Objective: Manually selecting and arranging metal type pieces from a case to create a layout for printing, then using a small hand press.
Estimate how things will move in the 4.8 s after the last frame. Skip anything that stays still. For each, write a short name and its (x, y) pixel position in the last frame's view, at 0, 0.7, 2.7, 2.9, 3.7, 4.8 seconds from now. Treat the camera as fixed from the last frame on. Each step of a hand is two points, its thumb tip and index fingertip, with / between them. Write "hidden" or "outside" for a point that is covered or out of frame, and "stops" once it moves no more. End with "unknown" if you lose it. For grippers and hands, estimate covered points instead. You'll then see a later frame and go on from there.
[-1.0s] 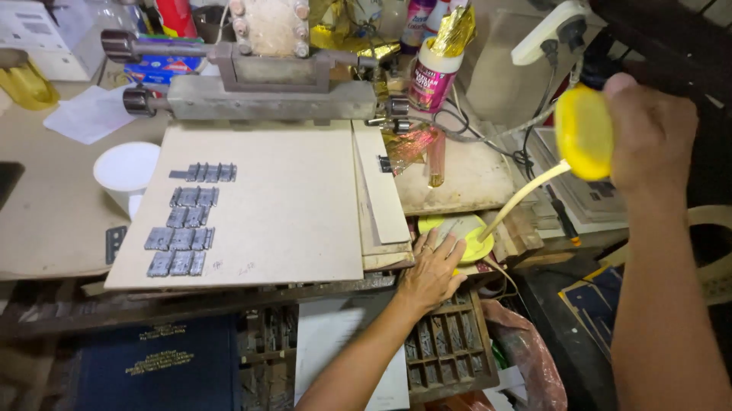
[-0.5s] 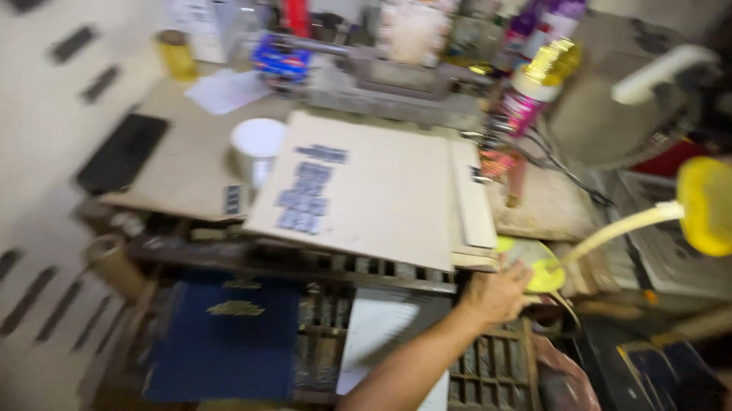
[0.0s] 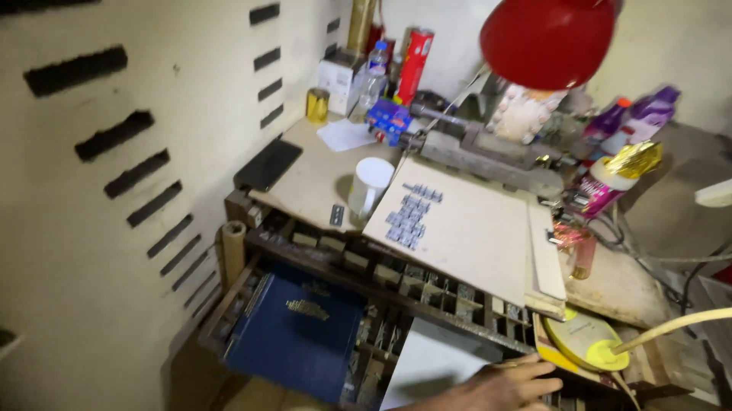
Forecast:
cardboard sheet with metal type: (454, 232) (454, 232) (357, 407) (404, 367) (441, 311) (441, 303)
left hand: outside/(549, 405) (358, 214)/(370, 218) outside outside/(323, 398) (381, 298)/(383, 298) (386, 301)/(383, 285)
right hand: (714, 307)/(693, 318) (529, 294)/(500, 314) unknown

